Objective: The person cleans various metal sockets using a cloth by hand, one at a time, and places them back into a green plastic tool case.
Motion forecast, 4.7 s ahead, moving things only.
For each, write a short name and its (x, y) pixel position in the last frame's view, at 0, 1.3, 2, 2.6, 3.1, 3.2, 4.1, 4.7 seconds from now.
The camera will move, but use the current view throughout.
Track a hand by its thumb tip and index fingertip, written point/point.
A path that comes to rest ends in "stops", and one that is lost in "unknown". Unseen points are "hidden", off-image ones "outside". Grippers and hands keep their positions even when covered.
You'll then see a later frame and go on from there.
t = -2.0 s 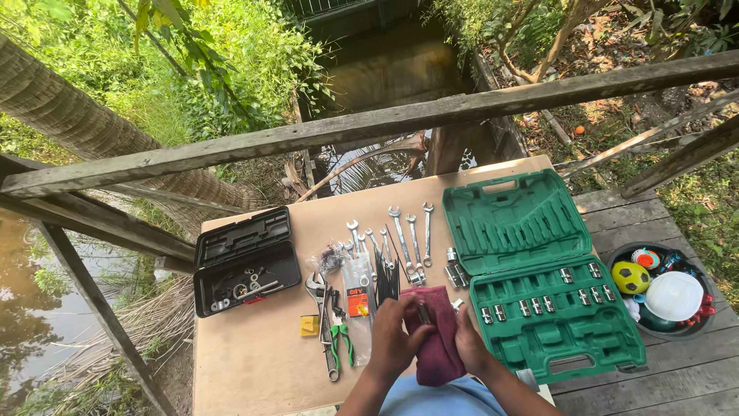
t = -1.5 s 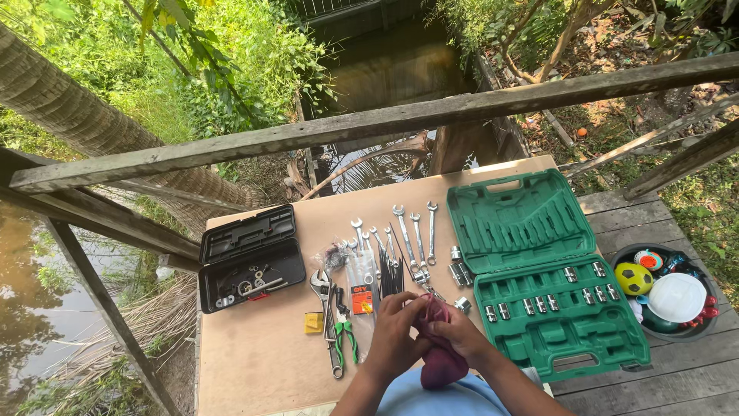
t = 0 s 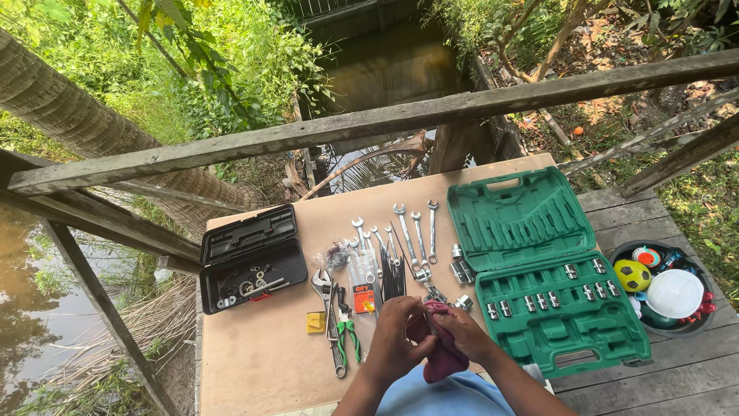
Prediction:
maroon cloth: (441, 344) (434, 346) (431, 345) (429, 318) (438, 307) (449, 299) (423, 318) (410, 335)
chrome metal socket: hidden hidden hidden (395, 303) (397, 302) (397, 302) (402, 300) (393, 324)
left hand: (429, 339)/(422, 303) (419, 340)/(414, 293) (415, 337)/(417, 301) (385, 298)/(393, 287) (392, 302)/(385, 293) (390, 301)/(385, 295) (405, 312)/(407, 293) (404, 317)/(411, 312)
right hand: (433, 321)/(424, 320) (421, 328)/(411, 324) (412, 323)/(407, 324) (422, 325)/(415, 301) (428, 303)/(436, 294) (436, 296)/(443, 284) (419, 326)/(416, 298) (423, 344)/(401, 317)

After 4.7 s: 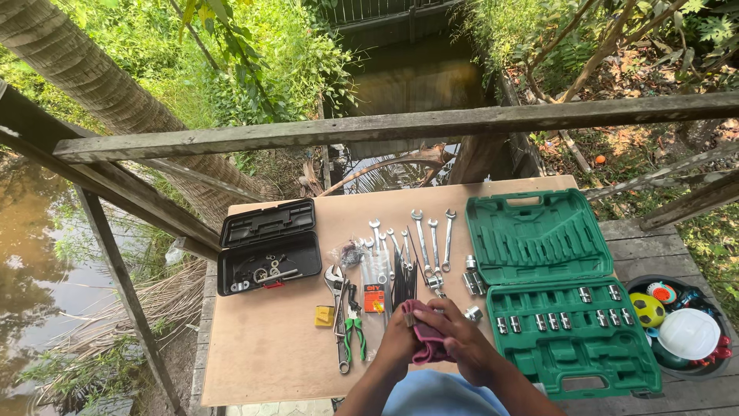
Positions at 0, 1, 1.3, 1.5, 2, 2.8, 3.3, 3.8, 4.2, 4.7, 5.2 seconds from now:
maroon cloth: (426, 333) (447, 348) (453, 346) (457, 338) (458, 331) (452, 332) (451, 336) (464, 341) (468, 356) (473, 361) (483, 350)
chrome metal socket: (410, 320) (433, 321) (436, 314) (432, 307) (435, 313) (434, 315) (433, 312) (466, 320) (485, 325) (506, 325) (533, 295)
left hand: (420, 315)/(427, 311) (437, 327)/(435, 314) (429, 311)/(434, 307) (421, 308)/(429, 300) (429, 316)/(432, 306) (433, 324)/(430, 312) (433, 319)/(426, 304) (451, 324)/(450, 298) (463, 327)/(474, 314) (473, 331)/(474, 328) (476, 334)/(480, 330)
right hand: (441, 342)/(421, 312) (446, 308)/(434, 307) (451, 310)/(445, 307) (458, 315)/(450, 305) (451, 325)/(448, 312) (446, 322)/(443, 306) (448, 318)/(442, 302) (459, 334)/(456, 312) (471, 335)/(476, 316) (484, 337)/(479, 314) (511, 307)/(511, 289)

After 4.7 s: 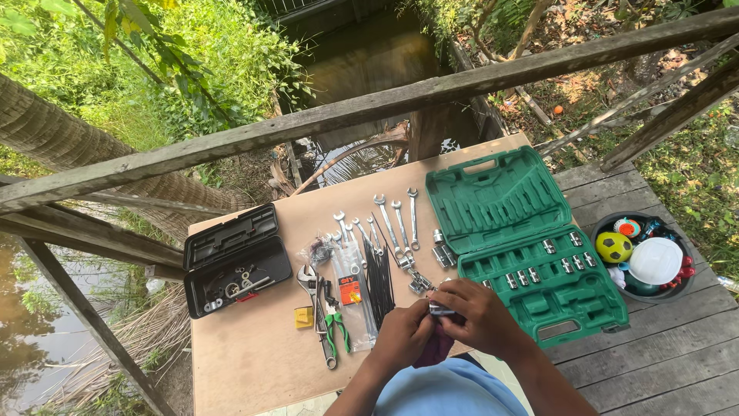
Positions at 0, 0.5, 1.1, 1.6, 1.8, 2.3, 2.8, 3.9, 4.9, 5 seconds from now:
maroon cloth: (435, 344) (446, 331) (433, 307) (455, 294) (462, 290) (457, 292) (442, 292) (403, 306) (409, 319) (417, 319)
chrome metal socket: (441, 309) (465, 274) (500, 273) (533, 260) (538, 258) (551, 246) (551, 243) (560, 247) stops
left hand: (431, 315)/(434, 311) (437, 317)/(442, 312) (421, 290)/(432, 289) (443, 278)/(453, 277) (451, 273)/(460, 273) (447, 276)/(454, 276) (431, 278)/(438, 278) (395, 307)/(390, 284) (389, 313)/(397, 317) (389, 318)/(394, 323)
right hand: (442, 318)/(432, 298) (465, 284)/(464, 266) (499, 286)/(498, 260) (529, 268)/(531, 249) (535, 265)/(542, 248) (551, 255)/(551, 238) (556, 249)/(549, 232) (425, 290)/(406, 287) (412, 329)/(404, 311) (419, 323)/(412, 309)

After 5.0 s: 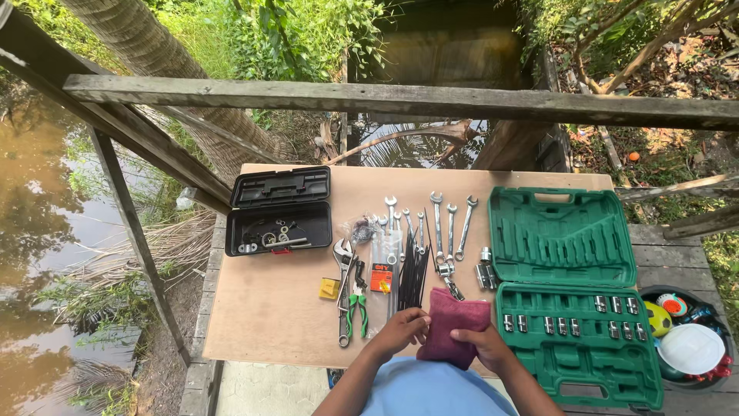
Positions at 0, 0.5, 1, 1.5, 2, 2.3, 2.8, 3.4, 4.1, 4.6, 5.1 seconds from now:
maroon cloth: (454, 329) (477, 325) (487, 318) (507, 319) (514, 337) (515, 338) (495, 312) (455, 307) (429, 351) (434, 321) (435, 320)
chrome metal socket: hidden hidden (459, 319) (459, 319) (459, 319) (461, 318) (447, 299) hidden hidden hidden hidden
left hand: (426, 320)/(428, 325) (388, 326)/(377, 319) (379, 322)/(371, 312) (424, 326)/(425, 308) (454, 312)/(446, 298) (466, 330)/(451, 309) (454, 314)/(446, 293) (455, 318)/(446, 284) (438, 352)/(429, 327) (436, 340)/(427, 308) (435, 328)/(430, 306)
right hand: (455, 334)/(450, 317) (480, 316)/(476, 303) (490, 298)/(485, 293) (511, 292)/(503, 288) (519, 314)/(509, 310) (517, 316)/(508, 313) (499, 301)/(491, 294) (480, 292)/(443, 283) (434, 322)/(418, 315) (427, 318)/(425, 293) (432, 312)/(424, 293)

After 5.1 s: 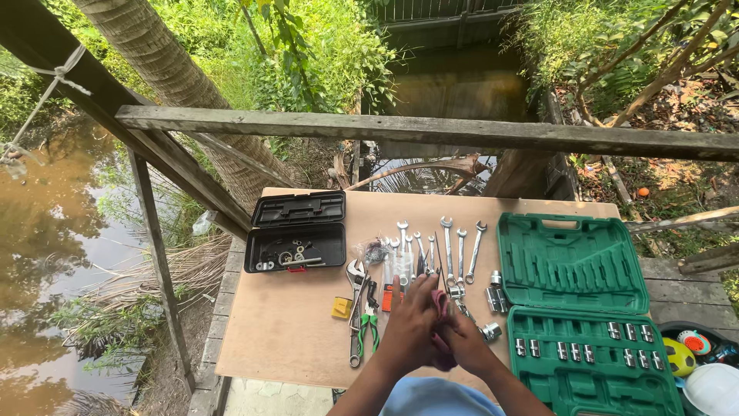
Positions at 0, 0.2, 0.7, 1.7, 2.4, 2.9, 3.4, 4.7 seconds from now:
maroon cloth: (442, 330) (446, 321) (448, 311) (441, 330) (448, 325) (447, 333) (448, 328) (459, 321)
left hand: (442, 336)/(437, 314) (445, 336)/(440, 308) (444, 330)/(440, 305) (429, 334)/(427, 317) (439, 333)/(439, 311) (450, 355)/(438, 326) (439, 334)/(436, 325) (431, 306)/(429, 290)
right hand: (440, 324)/(432, 306) (450, 312)/(442, 304) (447, 311)/(440, 300) (430, 328)/(426, 302) (436, 323)/(432, 300) (433, 333)/(425, 310) (430, 333)/(432, 299) (465, 336)/(450, 312)

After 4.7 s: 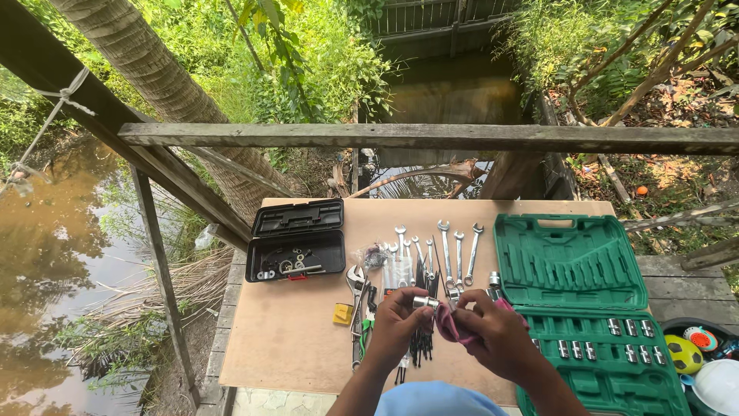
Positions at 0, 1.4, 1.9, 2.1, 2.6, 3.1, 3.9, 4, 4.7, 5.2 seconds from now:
maroon cloth: (457, 325) (458, 319) (448, 331) (446, 338) (455, 334) (459, 346) (456, 356) (464, 363) (462, 320) (454, 340)
chrome metal socket: (425, 303) (436, 312) (425, 320) (422, 315) (430, 315) stops
left hand: (429, 310)/(427, 294) (433, 323)/(431, 304) (421, 309)/(429, 311) (426, 310)/(423, 307) (424, 305)/(424, 307) (437, 319)/(435, 312) (436, 321)/(436, 317) (440, 330)/(438, 319) (428, 314)/(435, 302) (441, 324)/(437, 312)
right hand: (464, 340)/(448, 316) (463, 316)/(456, 297) (448, 349)/(439, 325) (429, 360)/(434, 317) (452, 341)/(440, 312) (448, 328)/(450, 315) (443, 328)/(444, 320) (452, 324)/(444, 318) (468, 312)/(470, 284) (449, 324)/(445, 307)

